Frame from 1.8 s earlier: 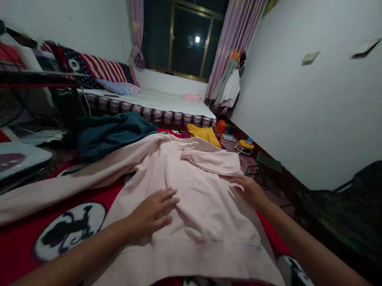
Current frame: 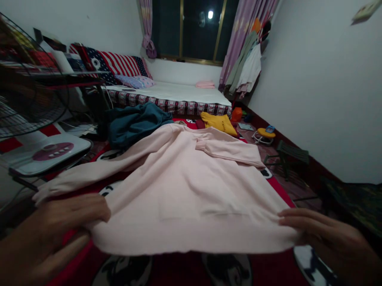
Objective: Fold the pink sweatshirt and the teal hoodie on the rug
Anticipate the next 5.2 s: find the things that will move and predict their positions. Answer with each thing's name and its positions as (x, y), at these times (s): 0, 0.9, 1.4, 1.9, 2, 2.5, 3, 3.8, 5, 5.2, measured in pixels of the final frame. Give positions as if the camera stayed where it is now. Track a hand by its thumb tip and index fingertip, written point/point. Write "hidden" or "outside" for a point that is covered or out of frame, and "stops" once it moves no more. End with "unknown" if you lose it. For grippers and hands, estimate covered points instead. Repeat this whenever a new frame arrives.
pink sweatshirt: (190, 181) (191, 176) (190, 170) (197, 172) (196, 173) (197, 180) (190, 182) (191, 179) (196, 179) (194, 181)
right hand: (298, 229)/(280, 224) (201, 174)/(195, 171) (224, 146)/(224, 140) (217, 143)/(217, 142) (212, 144)/(212, 141) (208, 153)/(211, 145) (214, 178)/(212, 166) (208, 160)/(209, 154) (208, 155)/(212, 148) (209, 156)/(213, 149)

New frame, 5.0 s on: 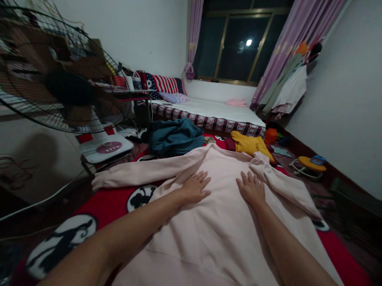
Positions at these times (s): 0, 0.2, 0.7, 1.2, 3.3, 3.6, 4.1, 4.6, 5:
pink sweatshirt: (221, 203) (219, 205) (219, 204) (244, 226) (229, 201) (229, 201) (229, 201) (233, 199) (234, 199)
left hand: (209, 193)/(211, 179) (196, 222)/(204, 208) (146, 175)/(148, 165) (242, 154)/(233, 159) (240, 268)/(232, 265) (228, 191)/(221, 178) stops
right hand: (238, 179)/(242, 172) (238, 180)/(243, 174) (239, 181)/(243, 174) (267, 177)/(256, 172) (225, 153)/(228, 151) (217, 145)/(220, 147) (212, 148)/(212, 148) unknown

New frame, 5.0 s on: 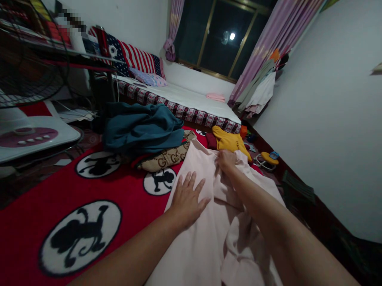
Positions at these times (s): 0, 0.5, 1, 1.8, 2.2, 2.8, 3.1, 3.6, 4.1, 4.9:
pink sweatshirt: (215, 205) (213, 212) (216, 233) (227, 246) (230, 242) (223, 227) (221, 224) (206, 210) (208, 213) (205, 215)
left hand: (210, 198)/(205, 180) (207, 197)/(204, 181) (206, 198)/(204, 181) (213, 279)/(229, 273) (218, 266)/(223, 271) (216, 233)/(217, 213) (208, 212)/(209, 196) (184, 183)/(182, 175) (177, 178)/(178, 180) (187, 185)/(189, 170)
right hand: (218, 154)/(218, 155) (197, 163)/(196, 155) (222, 197)/(217, 191) (224, 214)/(218, 209) (240, 237)/(248, 247) (256, 216)/(257, 212) (235, 185)/(232, 179) (200, 153)/(200, 142) (202, 141)/(201, 145) (188, 153)/(188, 144)

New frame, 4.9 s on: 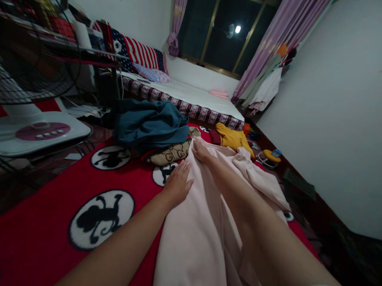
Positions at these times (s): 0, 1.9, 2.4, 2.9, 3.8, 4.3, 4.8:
pink sweatshirt: (209, 207) (230, 226) (227, 226) (227, 223) (228, 216) (219, 205) (227, 207)
left hand: (192, 179)/(195, 165) (209, 202)/(216, 198) (210, 203)/(216, 198) (211, 191)/(212, 182) (203, 169)/(199, 158) (216, 155)/(208, 152) (208, 142)/(203, 142)
right hand: (193, 149)/(192, 140) (343, 250)/(307, 233) (291, 256)/(297, 262) unknown

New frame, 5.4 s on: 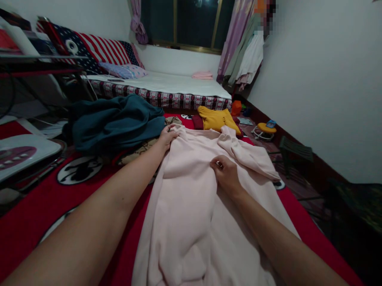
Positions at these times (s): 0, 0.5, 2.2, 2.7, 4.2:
pink sweatshirt: (203, 191) (205, 207) (205, 184) (201, 185) hidden
left hand: (180, 135)/(177, 126) (187, 163)/(190, 152) unknown
right hand: (213, 163)/(212, 164) (209, 182)/(203, 173) (197, 183)/(193, 178) (210, 174)/(210, 166) unknown

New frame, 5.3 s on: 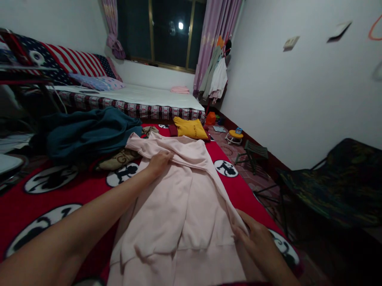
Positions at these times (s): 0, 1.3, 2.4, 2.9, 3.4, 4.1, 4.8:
pink sweatshirt: (182, 195) (166, 187) (167, 185) (168, 188) (172, 186) (174, 183) (170, 203)
left hand: (170, 159)/(175, 158) (169, 148)/(171, 148) (184, 145)/(185, 142) (179, 153)/(177, 148) (177, 152)/(175, 146) (176, 151)/(173, 146) (173, 164)/(174, 156)
right hand: (235, 225)/(230, 209) (177, 206)/(175, 187) (178, 206)/(176, 185) (178, 205)/(181, 184) (197, 168)/(195, 168) (183, 151)/(184, 143) (189, 169)/(190, 158)

